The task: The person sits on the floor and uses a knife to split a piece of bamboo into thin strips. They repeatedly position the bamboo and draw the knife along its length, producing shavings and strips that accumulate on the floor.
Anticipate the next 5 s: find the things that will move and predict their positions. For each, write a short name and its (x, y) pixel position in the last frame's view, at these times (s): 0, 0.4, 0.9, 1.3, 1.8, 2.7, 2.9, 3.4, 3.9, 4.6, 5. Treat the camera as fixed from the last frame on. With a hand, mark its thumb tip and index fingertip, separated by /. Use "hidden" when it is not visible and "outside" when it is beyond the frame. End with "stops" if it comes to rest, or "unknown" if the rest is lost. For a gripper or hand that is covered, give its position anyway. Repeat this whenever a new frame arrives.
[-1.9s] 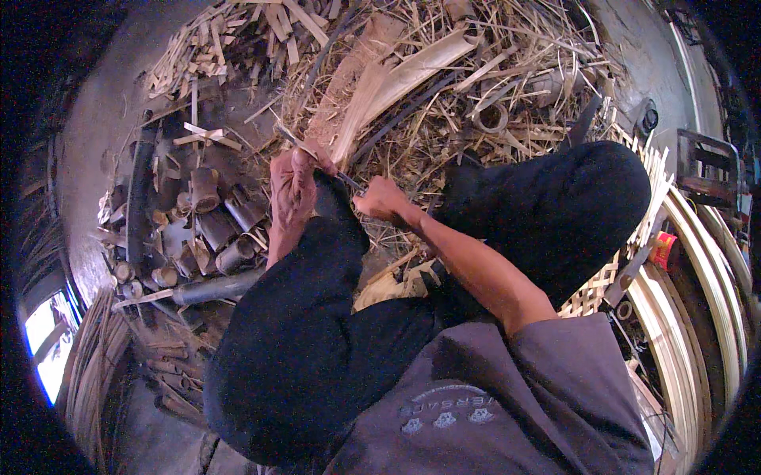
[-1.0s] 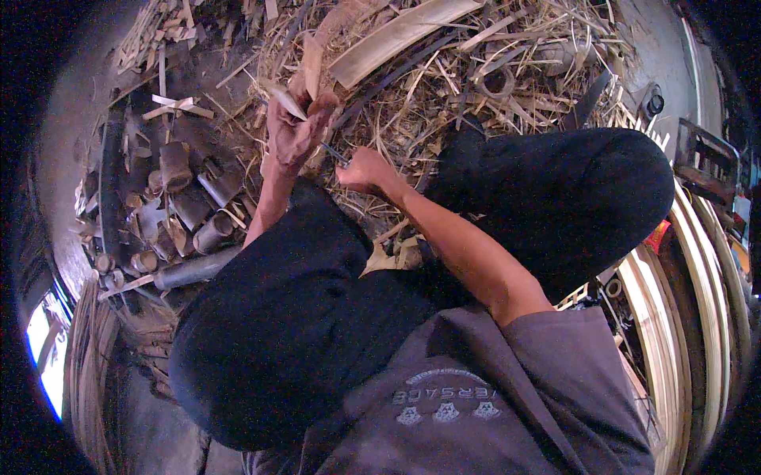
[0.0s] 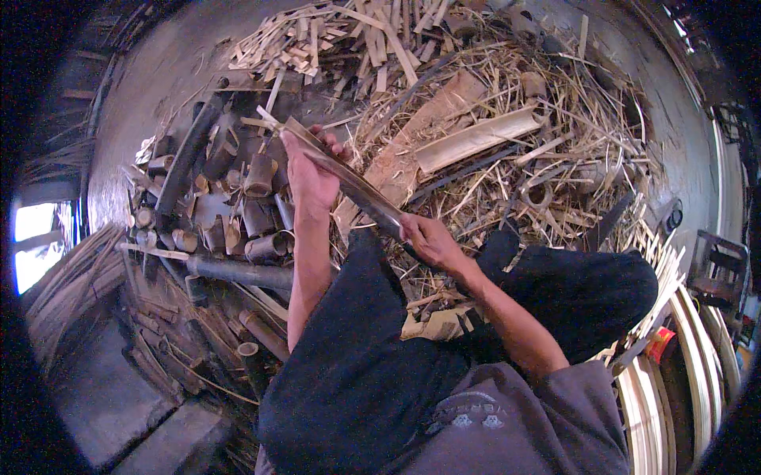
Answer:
long knife with black handle: (378, 217) (384, 223) (384, 223) (384, 223) (384, 223) (384, 223) (384, 223) (435, 211) (360, 115) (350, 118) (337, 90)
bunch of thin split bamboo slats: (329, 163) (358, 193) (358, 182) (439, 29) hidden hidden hidden hidden hidden hidden hidden
wide half-round bamboo piece: (478, 138) (478, 138) (478, 138) (478, 138) (478, 138) (293, 156) (299, 152) (276, 141) (353, 130) (372, 144) (377, 140)
left hand: (280, 134)/(318, 129) (322, 136)/(347, 150) (307, 135)/(333, 136) (356, 169)/(367, 168) (353, 193)/(366, 194) (247, 149)/(279, 132) (256, 141)/(282, 128) (275, 140)/(262, 142) (363, 152)/(356, 140) (380, 158)/(372, 146) (389, 148)/(385, 133)
right hand: (402, 221)/(405, 232) (409, 240)/(415, 245) (407, 228)/(411, 233) (439, 52)/(447, 37) (467, 151)/(465, 154) (403, 255)/(409, 222) (410, 224)/(420, 200) (442, 230)/(444, 212) (438, 186)/(429, 149) (413, 196)/(404, 169) (415, 187)/(415, 154)

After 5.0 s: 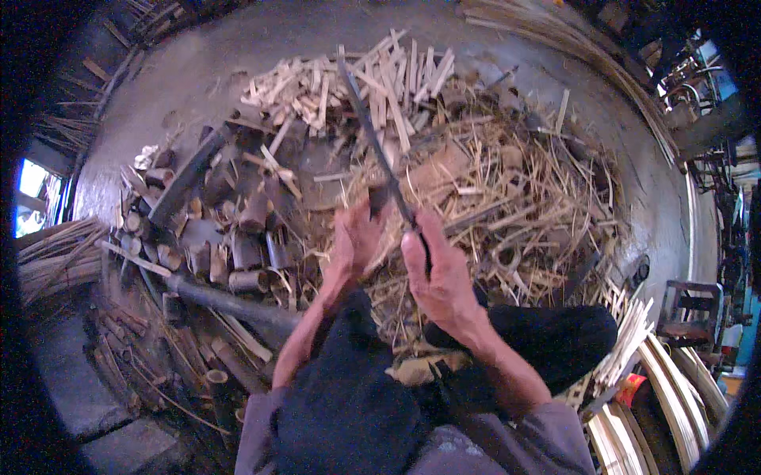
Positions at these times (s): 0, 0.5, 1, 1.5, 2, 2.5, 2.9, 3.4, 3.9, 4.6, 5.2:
long knife with black handle: (380, 157) (421, 177) (438, 213) (333, 253) (338, 251) (359, 205) (372, 195) (447, 166) (386, 212) (422, 214) (366, 248)
wide half-round bamboo piece: (379, 196) (410, 195) (463, 199) stops
narrow bamboo strip with dark skin: hidden hidden (316, 165) (343, 228) (352, 233) (362, 270) (311, 193) (361, 238) (324, 247) (310, 214) (309, 217)
left hand: (388, 205)/(387, 191) (407, 222)/(408, 211) (332, 174)/(335, 172) (345, 272)/(343, 271) (340, 256)/(353, 262) (335, 260)/(367, 274) (335, 218)/(338, 211) (347, 287)/(353, 292) (301, 291)/(307, 273) (311, 207)/(310, 204) (270, 196)/(272, 183)
right hand: (412, 237)/(414, 212) (433, 249)/(435, 235) (452, 266)/(465, 246) (384, 266)/(391, 250) (391, 269)/(393, 253) (405, 230)/(408, 203) (396, 235)/(404, 227) (457, 202)/(467, 201) (417, 244)/(429, 238) (426, 269)/(437, 255) (381, 274)/(386, 271)

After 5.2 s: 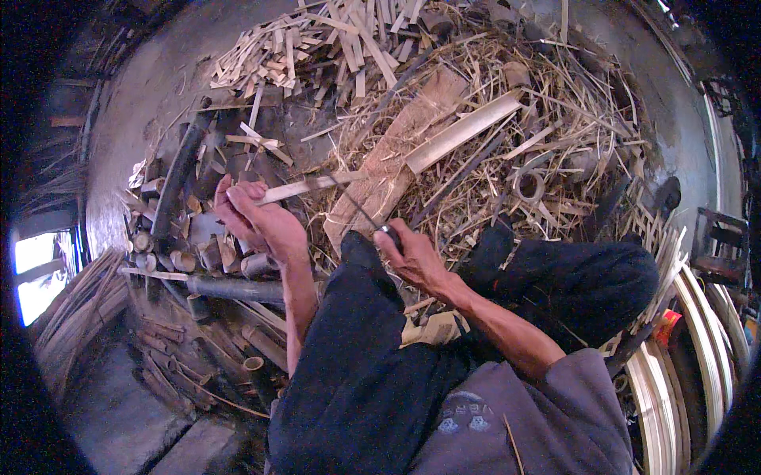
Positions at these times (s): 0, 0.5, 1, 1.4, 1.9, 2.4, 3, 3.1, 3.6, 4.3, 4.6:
long knife with black handle: (360, 209) (351, 193) (317, 208) (357, 208) (389, 195) (379, 154) (404, 118) (330, 191) (449, 97) (422, 118) (413, 130)
narrow bamboo strip with dark skin: (289, 190) (318, 186) (319, 185) (304, 187) (314, 192) (297, 179) (327, 223) (327, 213) (337, 221) (308, 170) (318, 169)
left hand: (240, 181)/(242, 167) (242, 206)/(230, 195) (258, 187)/(228, 184) (248, 186)/(225, 179) (251, 194)/(231, 188) (299, 175)/(297, 162) (335, 260)/(335, 231) (332, 249)/(332, 223) (343, 268)/(345, 237) (328, 195)/(323, 189) (330, 151)/(317, 137)
right hand: (387, 232)/(394, 226) (375, 235)/(386, 231) (357, 242)/(363, 231) (382, 232)/(390, 234) (400, 218)/(416, 214) (412, 205)/(422, 187) (411, 156)/(424, 145) (395, 186)/(401, 169) (443, 129)/(456, 124) (440, 182)/(446, 186) (433, 198)/(433, 168)

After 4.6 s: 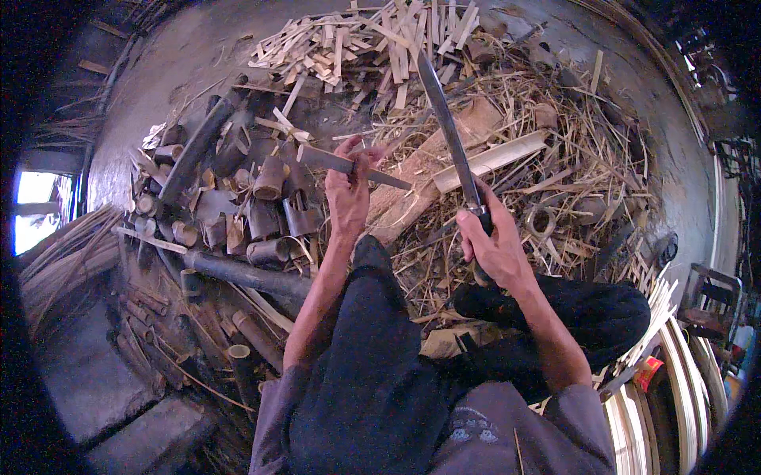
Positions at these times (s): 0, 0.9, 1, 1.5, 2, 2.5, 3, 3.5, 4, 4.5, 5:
long knife with black handle: (455, 148) (436, 156) (438, 157) (440, 160) (420, 137) (402, 148) (336, 191) (390, 204) (470, 166) (460, 152) (442, 146)
narrow bamboo strip with dark skin: (353, 167) (420, 180) (422, 180) (426, 182) (421, 183) (407, 192) (380, 206) (357, 212) (345, 169) (360, 135) (398, 170)
left hand: (370, 153)/(357, 136) (423, 179)/(425, 187) (423, 180)/(428, 185) (417, 176)/(437, 176) (424, 176)/(426, 191) (400, 187)/(419, 183) (333, 202)/(343, 222) (296, 218)/(313, 210) (352, 208)/(330, 179) (374, 142)/(361, 131) (379, 157)/(409, 157)
right hand: (464, 216)/(466, 187) (466, 202)/(448, 242) (465, 202)/(447, 243) (468, 209)/(441, 230) (445, 228)/(438, 190) (432, 235)/(429, 190) (387, 242)/(391, 233) (412, 248)/(415, 253) (470, 210)/(458, 218) (472, 205)/(457, 203) (468, 212)/(450, 186)

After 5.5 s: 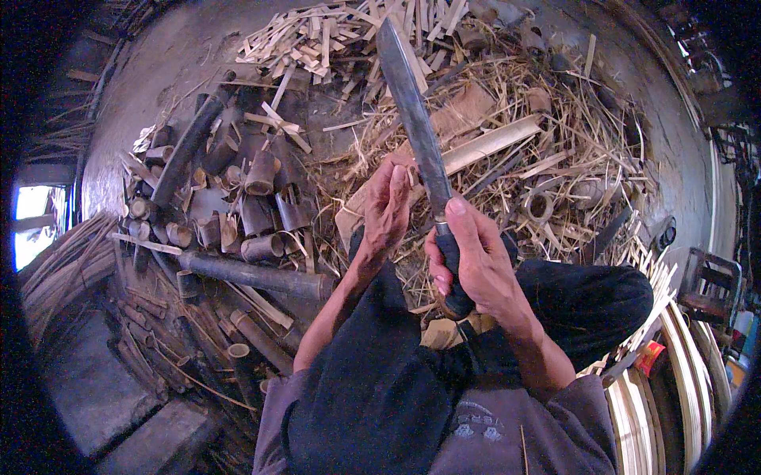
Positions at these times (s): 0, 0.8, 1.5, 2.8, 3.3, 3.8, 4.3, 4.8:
long knife with black handle: (423, 142) (427, 148) (410, 126) (397, 206) (407, 202) (449, 154) (448, 138) (437, 147)
narrow bamboo strip with dark skin: (408, 175) (413, 175) (413, 174) (328, 200) (351, 240) (332, 157) (399, 167) (423, 182)
left hand: (404, 169)/(414, 174) (404, 167)/(419, 170) (405, 166)/(423, 170) (264, 198)/(281, 202) (336, 211)/(363, 213) (343, 154)/(338, 135) (372, 154)/(403, 159) (423, 171)/(434, 187)
right hand: (452, 199)/(428, 225) (457, 200)/(428, 216) (436, 218)/(428, 181) (410, 234)/(417, 219) (423, 233)/(421, 239) (453, 202)/(448, 209) (477, 212)/(461, 178) (472, 207)/(453, 246)

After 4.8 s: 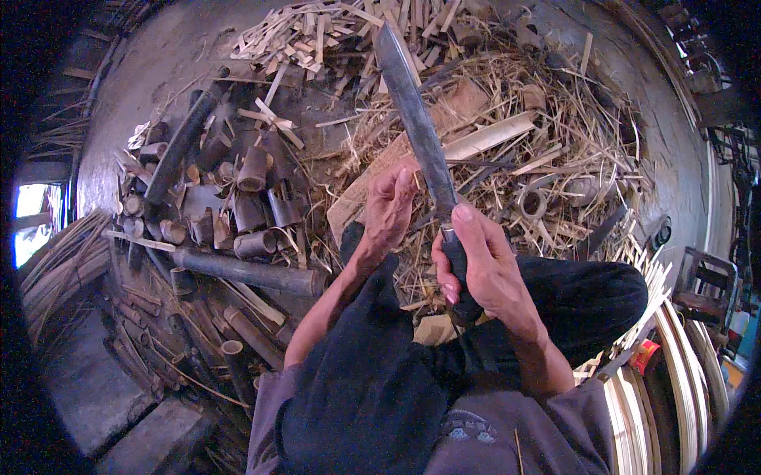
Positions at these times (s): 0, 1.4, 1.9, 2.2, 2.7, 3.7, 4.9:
long knife with black handle: (426, 142) (409, 133) (409, 125) (399, 125) (368, 144) (442, 127) (413, 190)
narrow bamboo strip with dark skin: (414, 178) (413, 177) (413, 171) (408, 166) (342, 191) (451, 116) (419, 137)
left hand: (413, 167)/(425, 183) (404, 168)/(421, 178) (398, 172)/(422, 176) (401, 166)/(420, 160) (360, 185)/(343, 162) (460, 109)/(455, 94) (460, 108)/(447, 107)
right hand: (461, 203)/(442, 242) (436, 221)/(428, 180) (440, 220)/(433, 167) (432, 225)/(427, 179) (415, 211)/(406, 188) (438, 155)/(437, 145) (418, 212)/(421, 206)

